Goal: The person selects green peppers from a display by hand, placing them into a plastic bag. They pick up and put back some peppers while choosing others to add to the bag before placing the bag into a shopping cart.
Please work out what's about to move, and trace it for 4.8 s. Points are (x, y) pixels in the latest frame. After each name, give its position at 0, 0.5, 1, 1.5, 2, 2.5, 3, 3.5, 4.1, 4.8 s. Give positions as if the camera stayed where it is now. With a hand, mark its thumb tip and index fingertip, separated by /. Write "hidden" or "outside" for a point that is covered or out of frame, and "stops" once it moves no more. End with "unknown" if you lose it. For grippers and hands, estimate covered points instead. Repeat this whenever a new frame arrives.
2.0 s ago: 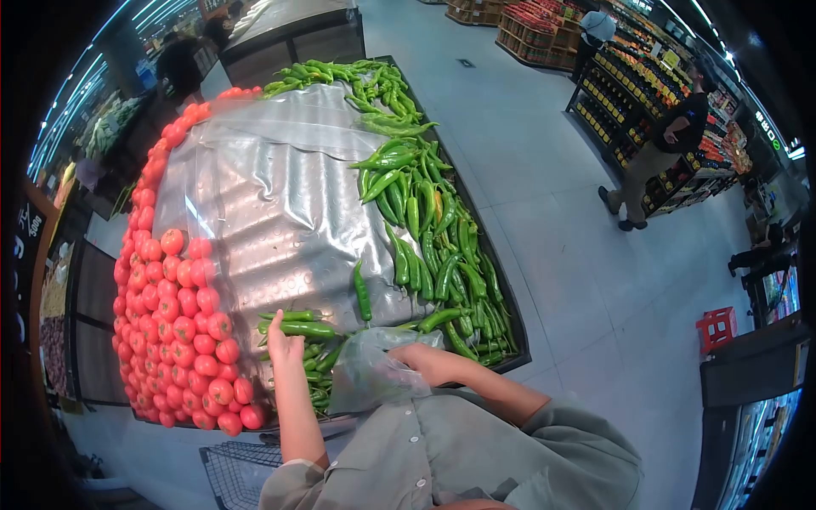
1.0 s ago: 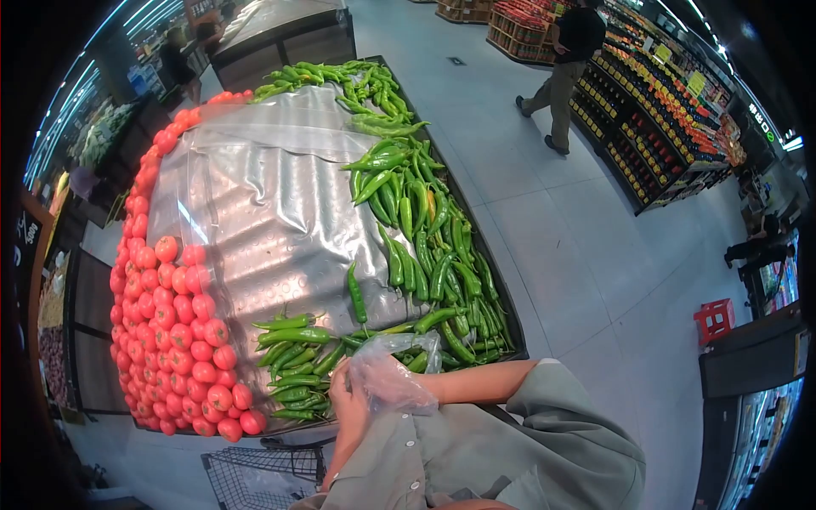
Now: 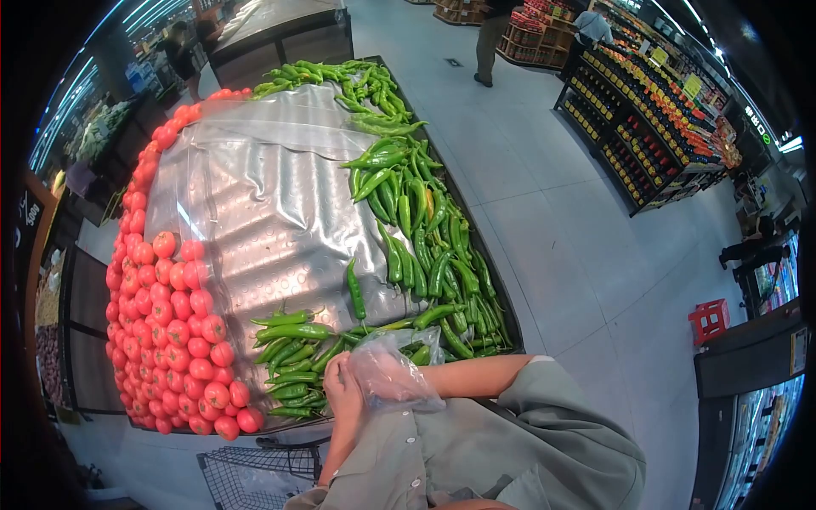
bunch of green peppers: hidden hidden (427, 351) (472, 269) (384, 293) (365, 313) (360, 327) (349, 326) (290, 369) (296, 367)
left hand: (345, 360)/(348, 356) (347, 360)/(350, 361) (353, 366)/(350, 388) (326, 349)/(327, 362) (390, 308)/(394, 287) (343, 298)/(371, 284) (335, 307)/(361, 301) (325, 304)/(348, 310) (266, 356)/(274, 355) (314, 368)/(287, 365)
right hand: (369, 380)/(363, 371) (391, 367)/(381, 357) (465, 361)/(453, 342) (482, 313)/(473, 284) (394, 330)/(387, 326) (391, 312)/(368, 317) (370, 337)/(365, 319) (368, 349)/(364, 322) (442, 329)/(442, 337) (393, 368)/(378, 357)

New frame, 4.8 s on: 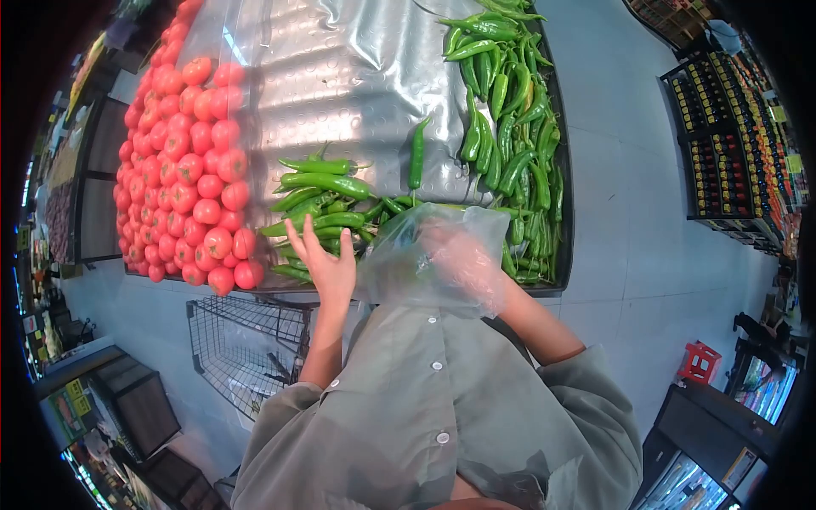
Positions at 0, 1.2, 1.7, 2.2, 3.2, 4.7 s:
clear plastic bag: (431, 259) (451, 251) (457, 257) (457, 258) (454, 258) (455, 276)
bunch of green peppers: hidden hidden hidden hidden (556, 269) (452, 188)
long green pepper: hidden hidden hidden hidden (531, 279) (482, 162)
left hand: (341, 232)/(308, 222) (390, 249)/(395, 228) (391, 247)/(396, 228) (398, 248)/(398, 230) (399, 255)/(393, 240) (441, 159)/(477, 158)
right hand: (435, 259)/(423, 241) (414, 246)/(428, 236) (426, 261)/(428, 245) (431, 261)/(426, 248) (560, 292)/(550, 259) (500, 194)/(482, 162)

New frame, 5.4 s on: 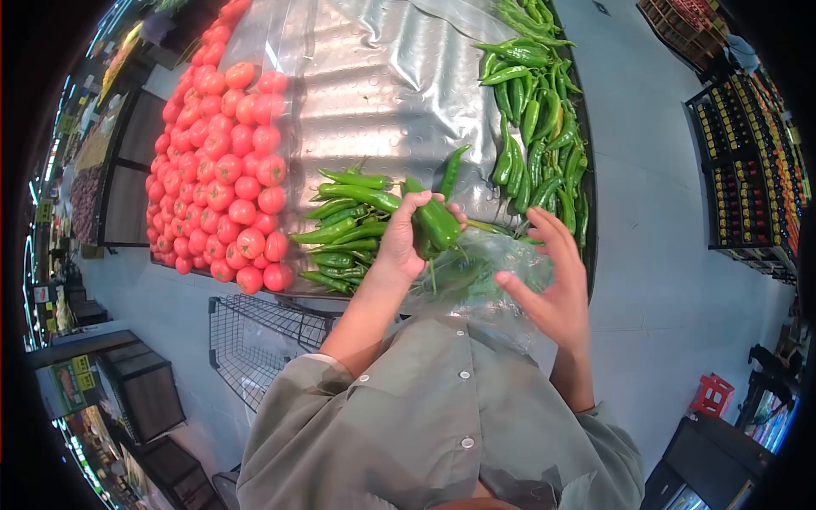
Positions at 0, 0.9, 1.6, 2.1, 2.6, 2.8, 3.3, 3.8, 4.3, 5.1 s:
clear plastic bag: (472, 280) (459, 281) (473, 281) (485, 283) stops
bunch of green peppers: (432, 221) (405, 182) stops
bunch of green peppers: hidden hidden hidden hidden hidden hidden hidden hidden (572, 288) (553, 234)
left hand: (426, 194)/(438, 197) (401, 195)/(413, 171) (443, 257)/(434, 251) (433, 262)/(427, 259) (444, 270)/(437, 267) (444, 270)/(438, 268) (444, 271)/(440, 269) (439, 272)/(434, 267) (437, 280)/(430, 269) (456, 242)/(461, 233)
right hand: (504, 276)/(532, 218) (465, 278)/(460, 260) (438, 301)/(449, 283) (452, 303)/(453, 286) (452, 308)/(451, 290) (442, 300)/(441, 287) (439, 307)/(447, 288) (476, 309)/(469, 281) (566, 312)/(561, 291) (562, 267)/(556, 232)

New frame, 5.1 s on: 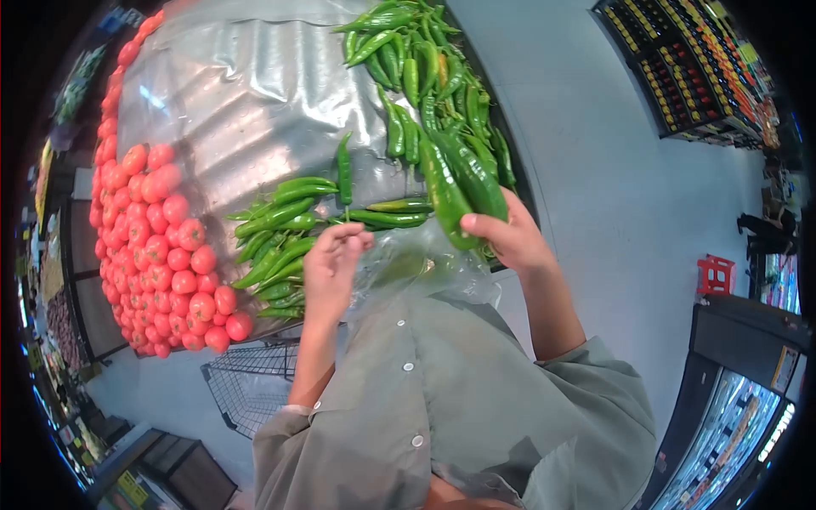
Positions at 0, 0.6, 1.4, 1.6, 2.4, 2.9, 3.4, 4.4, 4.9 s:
clear plastic bag: (418, 268) (418, 268) (418, 268) (418, 268) (418, 268) (418, 268) (383, 268) (391, 263) (389, 264)
bunch of green peppers: (446, 191) (350, 203) (355, 227) (355, 230) (342, 234) (377, 175) (384, 152) (379, 159) (379, 159)
long green pepper: (477, 178) (393, 198) (419, 208) (427, 195) (399, 210) (383, 219) stops
left hand: (352, 240)/(360, 226) (330, 208)/(355, 193) (350, 221)/(366, 208) (348, 226)/(370, 214) (349, 243)/(346, 222) (371, 190)/(361, 165) (379, 159)/(363, 134) (364, 298)/(360, 293) (335, 287)/(336, 288)
right hand: (467, 222)/(452, 187) (367, 239)/(365, 198) (412, 185)/(383, 195) (434, 166)/(392, 174) (361, 255)/(349, 217) (481, 235)/(477, 236) (426, 270)/(419, 266) (398, 269)/(398, 253) (466, 254)/(459, 239)

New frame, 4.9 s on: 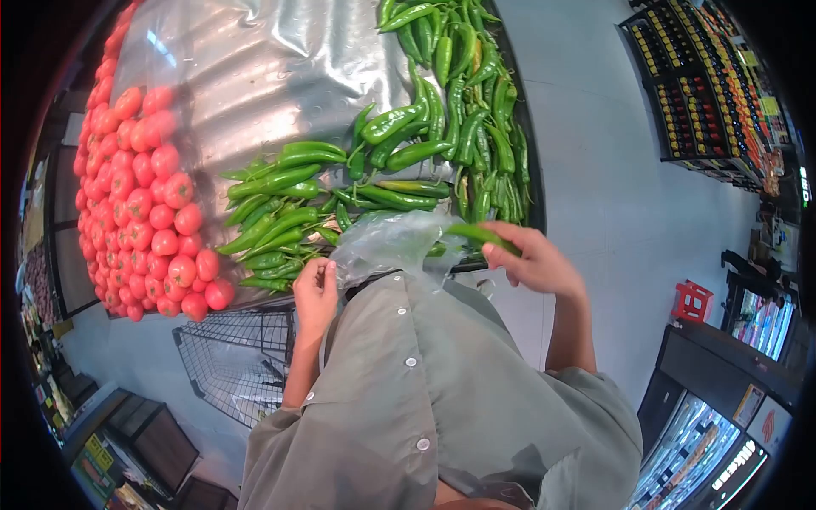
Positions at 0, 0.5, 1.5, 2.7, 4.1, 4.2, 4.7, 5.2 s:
clear plastic bag: (395, 247) (410, 241) (410, 243) (419, 239) (401, 245) (402, 245) (407, 249) (428, 260)
long green pepper: (482, 237) (503, 182) (409, 189) stops
long green pepper: hidden hidden (416, 249) (497, 200) (383, 173) stops
pair of green peppers: hidden hidden hidden (427, 250) hidden hidden (427, 260) (543, 246)
left hand: (332, 264)/(332, 266) (341, 255)/(335, 254) (394, 245)/(388, 241) (382, 243)/(377, 238) (420, 267)/(418, 259) (420, 267)/(418, 258) (413, 266)/(408, 261) (370, 275)/(368, 265)
right hand: (486, 251)/(477, 234) (523, 198)/(492, 180) (456, 235)/(450, 218) (511, 217)/(469, 194) (414, 250)/(411, 243) (416, 251)/(409, 243) (429, 271)/(417, 244) (562, 262)/(527, 245)

